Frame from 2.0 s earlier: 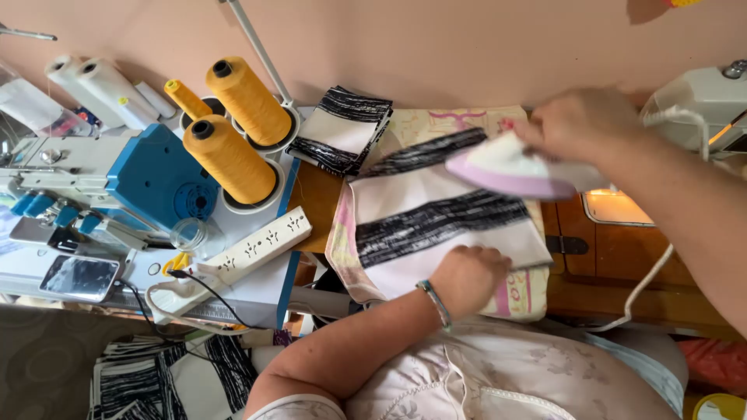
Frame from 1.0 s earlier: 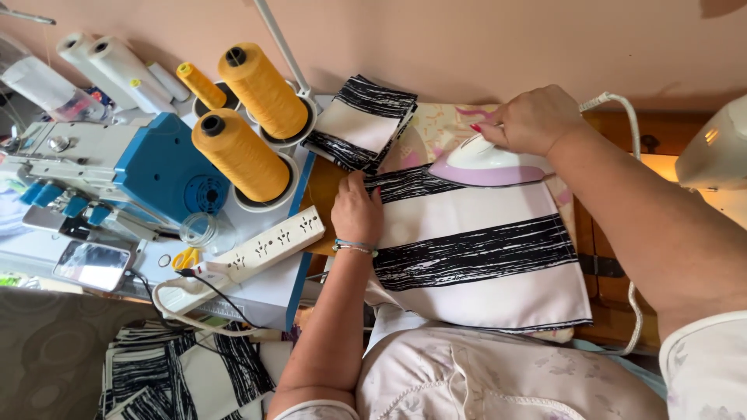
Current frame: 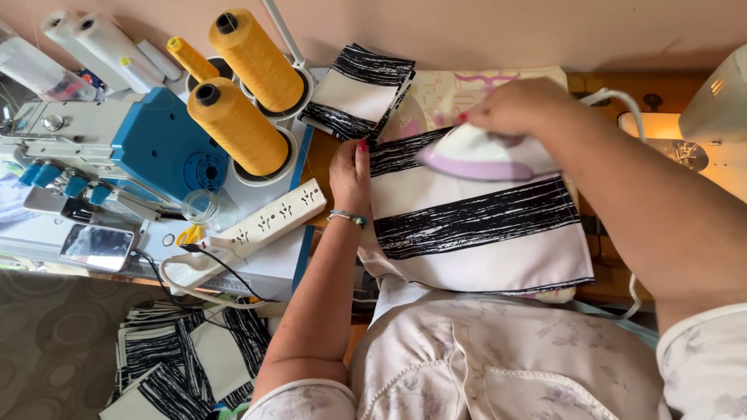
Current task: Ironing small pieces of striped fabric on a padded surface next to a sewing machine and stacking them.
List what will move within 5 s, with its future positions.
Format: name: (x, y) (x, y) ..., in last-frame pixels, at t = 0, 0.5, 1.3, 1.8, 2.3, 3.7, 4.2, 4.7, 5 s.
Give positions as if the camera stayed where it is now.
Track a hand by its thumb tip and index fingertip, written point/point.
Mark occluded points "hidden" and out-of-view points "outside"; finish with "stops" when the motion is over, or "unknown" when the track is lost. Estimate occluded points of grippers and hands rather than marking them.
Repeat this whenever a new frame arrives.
white and lilac iron: (484, 155) (469, 219) (533, 121) (454, 144) (485, 128) outside (517, 224) (474, 139) (471, 140)
black and white striped fabric piece: (473, 213) (473, 213) (473, 213) (473, 213) (473, 213) (538, 226) (524, 231) stops
left hand: (360, 145)/(365, 149) (354, 145)/(361, 145) (364, 149)/(365, 154) (363, 148)/(363, 152) (371, 156)/(364, 152) (563, 121)/(558, 87) (374, 187)/(376, 170) (375, 189)/(375, 181) (377, 194)/(380, 188)
right hand: (470, 114)/(485, 127) (452, 193)/(482, 189) (525, 78)/(548, 86) (430, 109)/(442, 108) (463, 88)/(488, 94) outside (516, 193)/(559, 206) (451, 97)/(485, 107) (462, 108)/(484, 105)

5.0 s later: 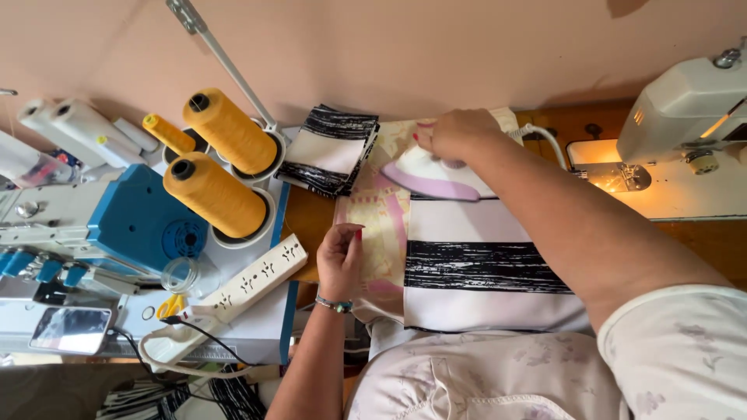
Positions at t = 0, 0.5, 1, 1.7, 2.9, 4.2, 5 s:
white and lilac iron: (439, 175) (441, 254) (436, 171) (445, 278) (471, 277) outside outside
black and white striped fabric piece: (493, 257) (493, 257) (493, 257) (493, 257) (493, 257) (493, 257) (490, 229)
left hand: (357, 235)/(359, 229) (348, 233)/(344, 224) (349, 233)/(346, 225) (348, 233)/(346, 225) (352, 232)/(352, 225) (392, 221)/(384, 211) (394, 137)/(395, 139)
right hand: (426, 148)/(446, 143) (417, 230)/(444, 226) (411, 134)/(440, 139) (419, 258)/(449, 253) (450, 244)/(480, 248) (696, 269)/(695, 257) (589, 146)/(589, 144)

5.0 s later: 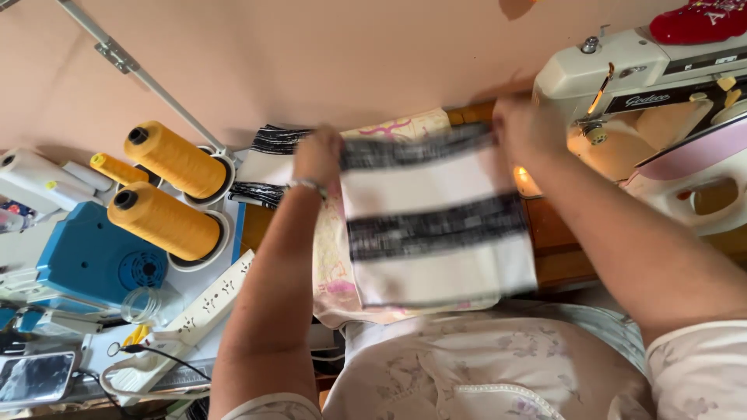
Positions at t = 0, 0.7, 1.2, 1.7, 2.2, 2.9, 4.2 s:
black and white striped fabric piece: (434, 217) (414, 225) (429, 240) (432, 239) (426, 236) (431, 235) (417, 288)
left hand: (337, 144)/(338, 146) (312, 300)/(318, 299) (340, 213)/(343, 202) (360, 209)/(353, 199) (349, 208)/(347, 195) (330, 221)/(335, 209) (426, 239)/(442, 241)
right hand: (506, 129)/(505, 127) (536, 270)/(531, 265) (514, 205)/(512, 200) (502, 208)/(501, 192) (496, 212)/(496, 190) (521, 199)/(519, 182) (449, 309)/(440, 293)

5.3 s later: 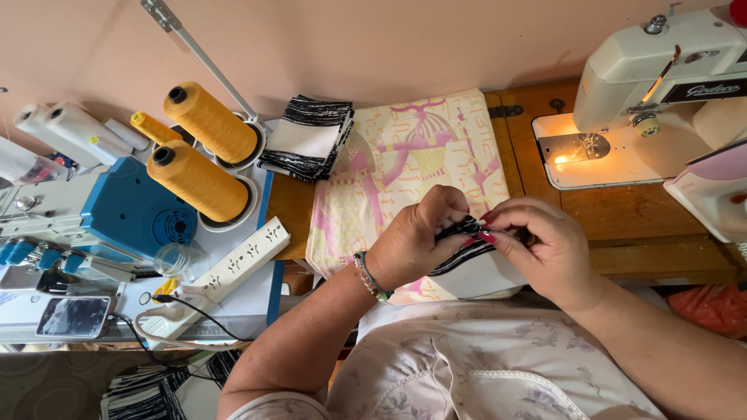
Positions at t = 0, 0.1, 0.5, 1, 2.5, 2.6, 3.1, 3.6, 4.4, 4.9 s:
white and lilac iron: (717, 192) (717, 192) (717, 192) (717, 192) (717, 192) (717, 192) (717, 192) (717, 192) (481, 198) (444, 192)
black and white striped fabric piece: (476, 259) (475, 258) (475, 261) (455, 233) (434, 208) stops
left hand: (463, 240)/(462, 206) (464, 241)/(461, 208) (471, 244)/(463, 216) (417, 211)/(422, 167) (437, 202)/(421, 172) (436, 202)/(421, 172) (431, 199)/(419, 169) (467, 205)/(454, 171) (411, 232)/(391, 194) (419, 241)/(392, 195)
right hand: (485, 231)/(490, 223) (484, 231)/(490, 223) (484, 228)/(493, 223) (493, 236)/(490, 220) (440, 202)/(441, 174) (442, 201)/(450, 169) (709, 231)/(690, 235) (741, 216)/outside (477, 189)/(502, 173) (430, 169)/(455, 157)

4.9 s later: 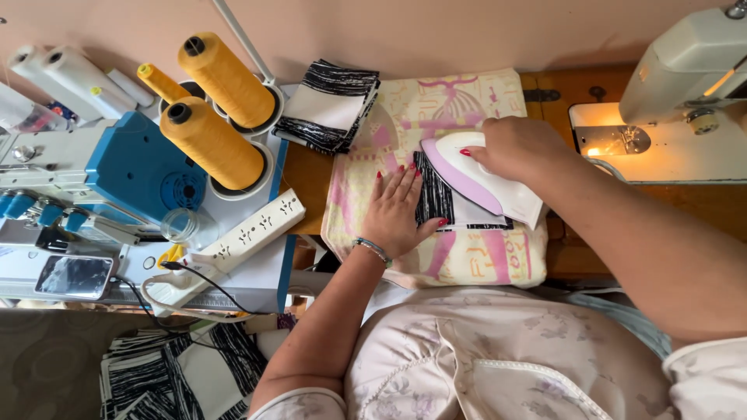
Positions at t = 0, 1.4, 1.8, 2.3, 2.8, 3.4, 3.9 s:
white and lilac iron: (481, 175) (493, 155) (496, 156) (493, 157) (500, 166) (510, 201) (492, 210)
left hand: (443, 225)/(418, 174) (444, 226)/(419, 176) (444, 227)/(420, 177) (443, 227)/(418, 176) (444, 228)/(419, 177) (442, 229)/(418, 177) (404, 206)/(400, 166)
right hand: (467, 149)/(493, 139) (482, 134)/(500, 120) (481, 133)/(499, 120) (479, 135)/(499, 122) (482, 150)/(503, 138) (500, 193)/(516, 176) (488, 207)/(495, 183)

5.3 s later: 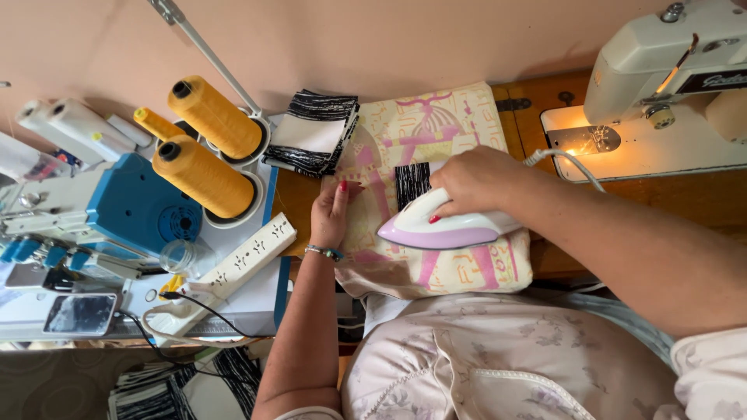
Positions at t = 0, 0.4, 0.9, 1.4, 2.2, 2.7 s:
white and lilac iron: (449, 223) (434, 186) (434, 188) (437, 183) (453, 125) (467, 112)
left hand: (344, 183)/(360, 187) (334, 181)/(359, 186) (433, 249)/(436, 233) (426, 251)/(430, 241) (408, 234)/(414, 235) (417, 189)/(376, 174)
right hand: (438, 214)/(440, 196) (417, 184)/(427, 164) (418, 184)/(429, 161) (422, 177)/(437, 153) (444, 115)/(460, 92) (495, 154)/(492, 137)

